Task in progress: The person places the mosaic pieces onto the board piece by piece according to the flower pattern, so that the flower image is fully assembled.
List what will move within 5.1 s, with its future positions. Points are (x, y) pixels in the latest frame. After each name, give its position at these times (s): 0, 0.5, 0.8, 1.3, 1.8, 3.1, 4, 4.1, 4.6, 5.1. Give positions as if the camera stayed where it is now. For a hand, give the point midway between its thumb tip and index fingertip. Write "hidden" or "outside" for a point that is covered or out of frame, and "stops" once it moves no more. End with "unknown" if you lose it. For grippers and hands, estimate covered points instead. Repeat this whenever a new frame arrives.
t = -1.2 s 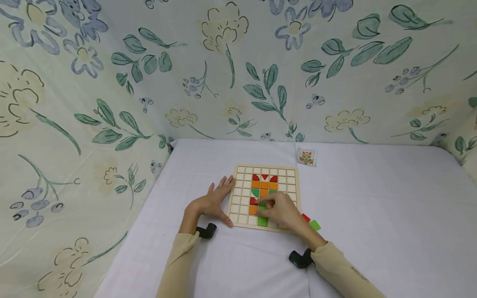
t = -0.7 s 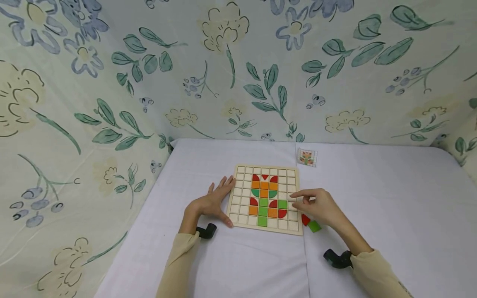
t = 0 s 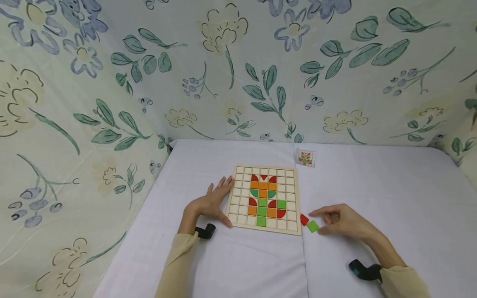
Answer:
green square mosaic tile: (312, 226) (310, 224) (312, 221) (315, 217) (313, 208) (245, 202) stops
right hand: (319, 224) (318, 226) (320, 224) (321, 219) (318, 211) (250, 203) (248, 201) (248, 201) (250, 200) (279, 197)

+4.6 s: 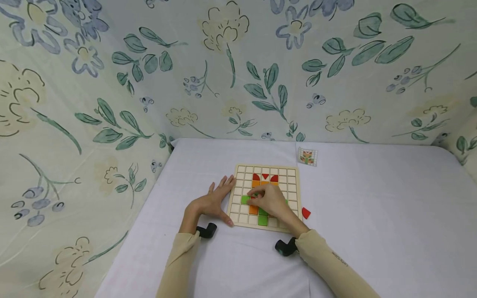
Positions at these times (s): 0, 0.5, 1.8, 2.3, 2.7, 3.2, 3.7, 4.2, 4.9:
red quarter-circle mosaic tile: (306, 213) hidden (306, 213) (307, 210) (307, 210) (307, 205) (284, 201) (251, 207) (245, 210)
right hand: (251, 200) (281, 196) (309, 216) (313, 212) (313, 212) (314, 208) (290, 204) (256, 210) (251, 213)

